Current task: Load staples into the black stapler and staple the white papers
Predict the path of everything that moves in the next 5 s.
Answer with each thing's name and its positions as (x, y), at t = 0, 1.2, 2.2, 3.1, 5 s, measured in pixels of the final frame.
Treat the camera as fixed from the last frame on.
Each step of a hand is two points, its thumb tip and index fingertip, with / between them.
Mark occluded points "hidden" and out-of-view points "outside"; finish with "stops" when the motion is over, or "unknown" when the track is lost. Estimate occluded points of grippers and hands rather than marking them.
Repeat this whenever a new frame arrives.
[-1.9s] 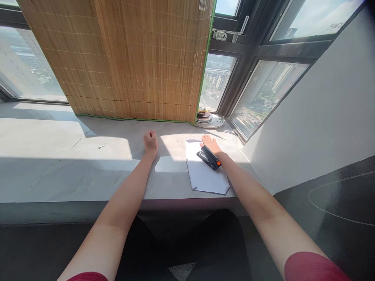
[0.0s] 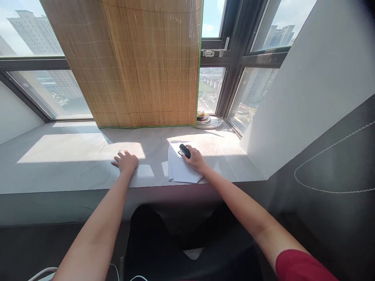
black stapler: (185, 151) (188, 157) (175, 156) (185, 155) (185, 161)
left hand: (132, 157)/(127, 154) (169, 162)/(175, 159) (148, 157)/(153, 151) (146, 159)/(150, 153) (159, 146)/(159, 147)
right hand: (185, 157)/(185, 151) (202, 152)/(198, 156) (177, 159)/(175, 157) (182, 160)/(182, 157) (206, 151)/(203, 149)

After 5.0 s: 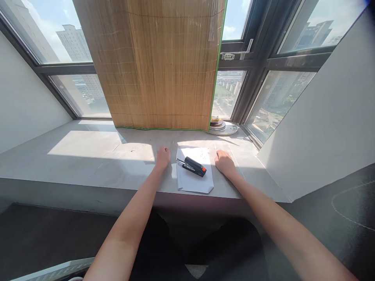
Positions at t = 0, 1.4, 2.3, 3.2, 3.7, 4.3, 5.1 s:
black stapler: (194, 166) (194, 163) (195, 164) (199, 166) (196, 172) (222, 155) (221, 157)
left hand: (169, 148)/(168, 149) (182, 163)/(184, 163) (181, 161)/(184, 163) (188, 171)/(187, 162) (191, 177)/(188, 168) (182, 163)/(184, 163) (189, 158)/(190, 157)
right hand: (217, 157)/(214, 155) (197, 171)/(198, 167) (197, 171)/(199, 167) (203, 168)/(201, 164) (197, 176)/(196, 170) (222, 157)/(224, 153) (221, 160)/(219, 150)

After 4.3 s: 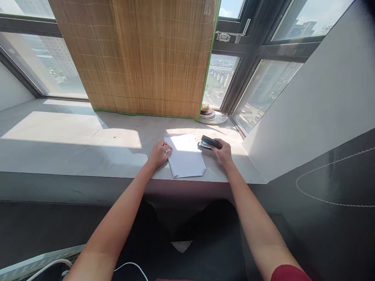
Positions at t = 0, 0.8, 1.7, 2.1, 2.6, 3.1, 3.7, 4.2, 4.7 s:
black stapler: (210, 144) (209, 145) (202, 143) (203, 143) (201, 143) (200, 144) (197, 145) (208, 141) (196, 137)
left hand: (170, 151)/(172, 151) (178, 146)/(179, 144) (194, 149)/(196, 145) (194, 150)/(196, 143) (194, 149)/(196, 143) (194, 149)/(196, 142) (195, 149)/(195, 143) (194, 148)/(195, 142) (182, 130)/(185, 129)
right hand: (210, 145)/(212, 141) (209, 147)/(208, 138) (200, 141)/(194, 137) (199, 141)/(194, 137) (198, 141)/(193, 138) (198, 141)/(192, 140) (197, 144)/(191, 144) (206, 142)/(201, 136) (195, 140)/(196, 136)

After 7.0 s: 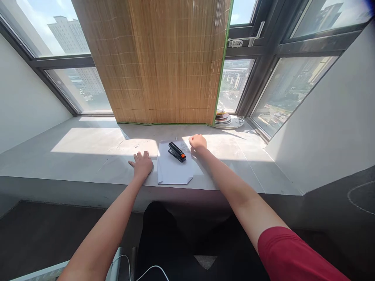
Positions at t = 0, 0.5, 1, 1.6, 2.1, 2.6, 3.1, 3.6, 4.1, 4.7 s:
black stapler: (177, 152) (175, 150) (189, 154) (205, 154) (203, 158) (203, 157) (202, 157) (198, 155) (185, 160) (206, 160)
stack of white papers: (175, 163) (174, 163) (189, 166) (203, 166) stops
left hand: (148, 158)/(148, 154) (147, 156)/(148, 154) (147, 156)/(148, 154) (147, 157)/(147, 154) (148, 156)/(148, 154) (158, 153)/(162, 150) (178, 147)/(184, 147) (168, 148)/(176, 145) (166, 150)/(172, 143) (165, 148)/(170, 141)
right hand: (191, 139)/(190, 142) (176, 155)/(177, 151) (194, 161)/(194, 157) (209, 158)/(208, 152) (218, 157)/(219, 162) (218, 158)/(221, 164) (216, 157)/(217, 160) (200, 159)/(199, 157) (191, 164)/(183, 163) (204, 162)/(208, 158)

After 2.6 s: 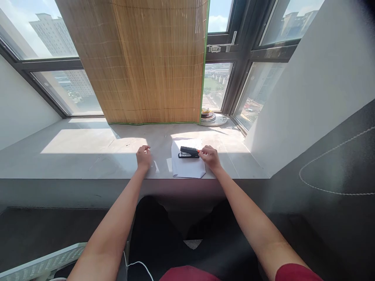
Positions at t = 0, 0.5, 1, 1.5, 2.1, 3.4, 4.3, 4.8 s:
black stapler: (189, 152) (189, 152) (185, 151) (172, 156) (192, 155) stops
strip of staples: hidden hidden hidden (158, 152) (158, 152) (211, 134) stops
left hand: (147, 150)/(152, 147) (166, 144)/(172, 144) (156, 145)/(164, 142) (155, 148)/(160, 141) (154, 146)/(158, 139) (153, 147)/(154, 148) (169, 141)/(167, 142) (167, 148)/(166, 146)
right hand: (201, 152)/(203, 157) (200, 151)/(200, 154) (185, 154)/(184, 152) (176, 158)/(169, 157) (188, 156)/(192, 153) (213, 139)/(211, 137) (211, 150)/(210, 151) (206, 148)/(206, 151)

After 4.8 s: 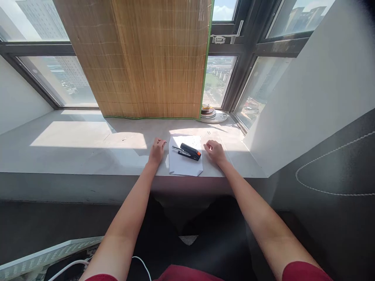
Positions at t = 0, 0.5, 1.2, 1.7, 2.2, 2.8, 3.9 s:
black stapler: (189, 152) (190, 151) (190, 151) (190, 151) (189, 151) (189, 151) (201, 145)
left hand: (165, 143)/(164, 142) (169, 145)/(168, 142) (174, 146)/(172, 146) (179, 151)/(179, 150) stops
right hand: (205, 144)/(205, 148) (189, 155)/(189, 150) (191, 154)/(189, 149) (190, 154)/(188, 149) (190, 154)/(188, 149) (191, 154)/(189, 149) (199, 148)/(200, 143)

